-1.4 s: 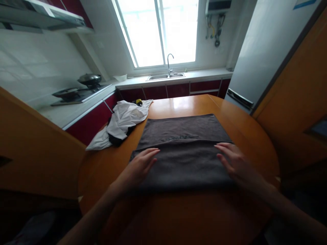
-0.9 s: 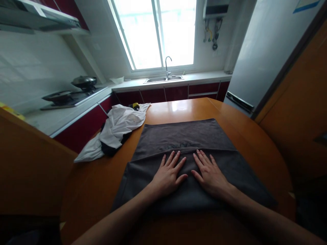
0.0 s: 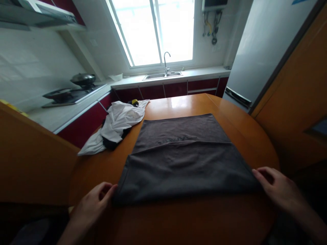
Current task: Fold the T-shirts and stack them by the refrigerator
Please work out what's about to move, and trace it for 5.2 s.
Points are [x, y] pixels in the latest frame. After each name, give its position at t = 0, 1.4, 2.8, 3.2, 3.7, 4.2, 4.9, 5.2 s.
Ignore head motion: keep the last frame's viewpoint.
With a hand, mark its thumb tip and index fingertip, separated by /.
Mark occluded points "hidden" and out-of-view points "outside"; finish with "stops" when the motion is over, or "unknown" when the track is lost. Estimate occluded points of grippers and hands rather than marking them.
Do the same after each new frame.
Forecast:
dark gray T-shirt: [184, 154] [184, 155] [183, 155] [184, 156] [186, 157] [184, 156] [186, 166] [189, 184]
left hand: [118, 184]/[115, 188] [161, 183]/[160, 166] [190, 189]/[190, 168] [141, 191]/[147, 172] [117, 209]/[128, 195] [109, 204]/[128, 193] [96, 219]/[110, 212] [69, 228]/[84, 222]
right hand: [253, 171]/[254, 174] [215, 176]/[218, 158] [195, 186]/[192, 166] [234, 192]/[226, 170] [252, 193]/[242, 178] [261, 188]/[245, 180] [279, 197]/[269, 190] [313, 192]/[298, 183]

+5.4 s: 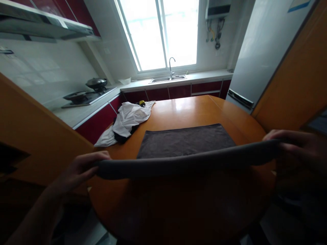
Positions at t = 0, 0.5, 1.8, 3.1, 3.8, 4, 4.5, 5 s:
dark gray T-shirt: [186, 151] [187, 143] [186, 145] [185, 141] stops
left hand: [102, 164]/[110, 163] [141, 127]/[142, 127] [147, 128]/[146, 129] [184, 134]/[183, 127] [186, 133]/[183, 126] unknown
right hand: [276, 143]/[269, 143] [224, 119]/[222, 119] [216, 121]/[218, 121] [188, 131]/[188, 124] [187, 130]/[188, 124] [199, 126]/[203, 120] unknown

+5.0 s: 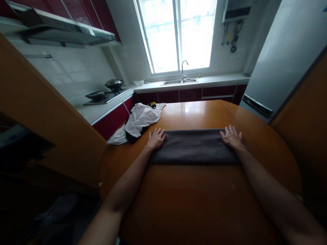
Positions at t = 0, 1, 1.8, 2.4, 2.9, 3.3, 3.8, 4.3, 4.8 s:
dark gray T-shirt: [194, 147] [194, 147] [195, 147] [190, 147] [190, 147] [190, 147] [189, 145] [181, 145] [180, 145]
left hand: [166, 135]/[164, 130] [195, 152]/[194, 142] [198, 153]/[198, 143] [198, 139]/[196, 132] unknown

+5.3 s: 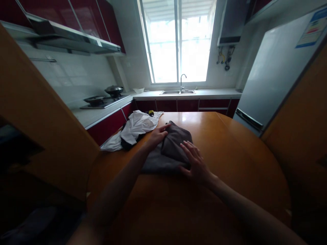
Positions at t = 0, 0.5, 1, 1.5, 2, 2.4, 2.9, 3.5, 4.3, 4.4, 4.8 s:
dark gray T-shirt: [171, 148] [166, 155] [163, 154] [163, 155] [163, 154] [164, 154] [164, 154] [166, 154] stops
left hand: [168, 133]/[171, 125] [154, 147]/[156, 140] [149, 150]/[151, 141] [150, 149]/[151, 141] [150, 149]/[151, 140] [147, 149]/[151, 141] [158, 151]/[158, 143] [158, 151]/[157, 143] [158, 144]/[157, 138] [157, 143]/[157, 138] [146, 140]/[145, 145]
right hand: [182, 163]/[182, 144] [189, 171]/[176, 158] [188, 170]/[176, 158] [187, 170]/[174, 160] [186, 170]/[172, 164] [187, 172]/[171, 164] [184, 171]/[174, 161] [175, 143]/[179, 137] [171, 158]/[174, 148] unknown

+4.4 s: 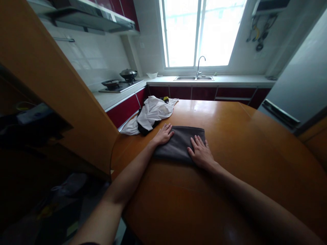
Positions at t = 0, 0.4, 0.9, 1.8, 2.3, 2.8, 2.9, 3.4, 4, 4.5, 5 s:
dark gray T-shirt: [180, 144] [183, 145] [182, 146] [216, 142] [258, 138] [268, 136] [267, 134] [278, 133] [270, 135] [269, 132] [274, 136]
left hand: [173, 131]/[172, 126] [163, 127]/[161, 131] [167, 135]/[162, 138] [199, 132]/[193, 133] unknown

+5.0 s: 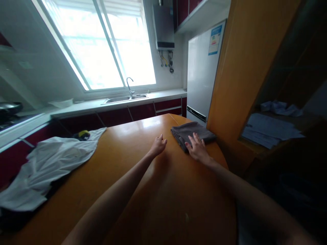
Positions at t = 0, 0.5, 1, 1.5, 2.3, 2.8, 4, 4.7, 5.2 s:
white T-shirt: [54, 162] [54, 162] [54, 162] [54, 162] [54, 162] [63, 162] [79, 166] [100, 168] [120, 164]
right hand: [186, 143]/[189, 136] [141, 171]/[146, 161] [136, 182]/[140, 170] [138, 182]/[141, 170] unknown

